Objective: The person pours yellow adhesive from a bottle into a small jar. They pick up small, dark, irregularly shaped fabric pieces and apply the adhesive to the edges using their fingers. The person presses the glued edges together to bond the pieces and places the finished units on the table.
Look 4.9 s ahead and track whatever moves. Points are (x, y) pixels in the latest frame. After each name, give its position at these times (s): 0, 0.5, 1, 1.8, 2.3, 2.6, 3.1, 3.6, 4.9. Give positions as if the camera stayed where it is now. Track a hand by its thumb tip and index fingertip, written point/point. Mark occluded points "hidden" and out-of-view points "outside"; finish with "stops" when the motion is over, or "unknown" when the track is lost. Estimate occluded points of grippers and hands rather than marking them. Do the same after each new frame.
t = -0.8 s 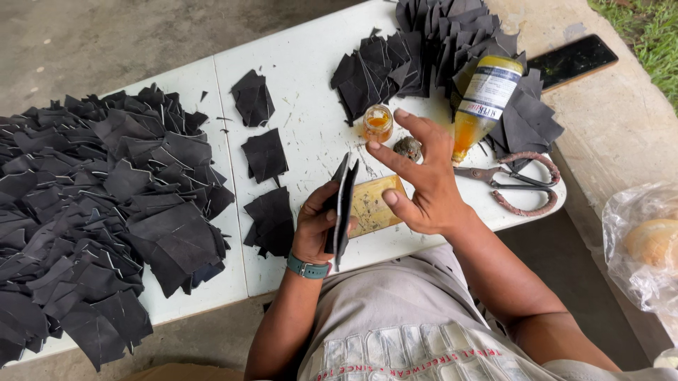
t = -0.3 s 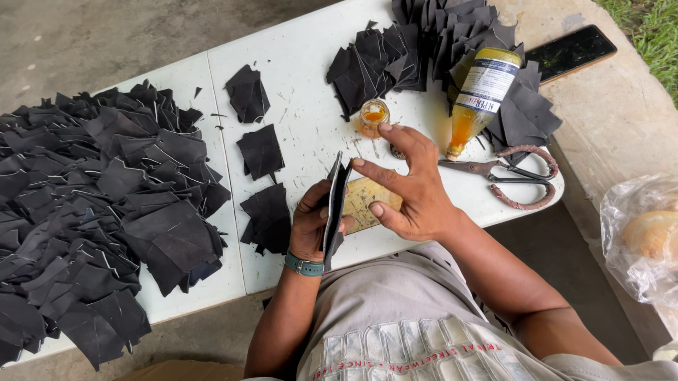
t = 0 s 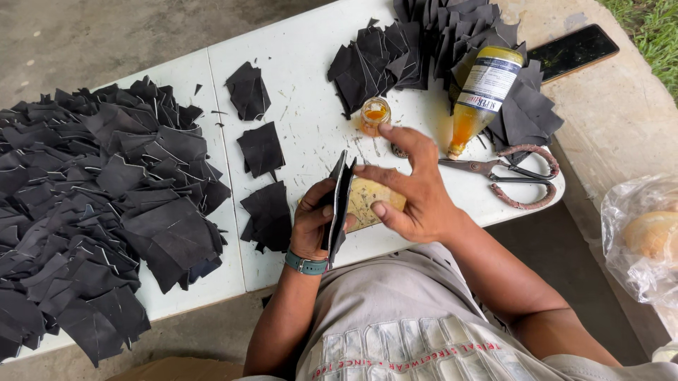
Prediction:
black fabric pieces with white edges: (339, 208) (331, 201) (331, 195) (337, 196) (332, 196) (332, 199) (319, 192) (327, 189) (333, 185)
left hand: (332, 210)/(334, 184) (325, 204)/(323, 183) (327, 204)/(322, 176) (333, 204)/(331, 176) (325, 203)/(324, 178) (326, 206)/(326, 181) (316, 199)/(310, 176) (323, 197)/(319, 172) (330, 194)/(326, 168)
right hand: (375, 214)/(361, 177) (391, 136)/(381, 116) (372, 146)/(378, 125) (369, 224)/(349, 192) (364, 215)/(347, 177) (368, 194)/(354, 153) (376, 147)/(376, 115) (372, 149)/(377, 120) (374, 238)/(355, 208)

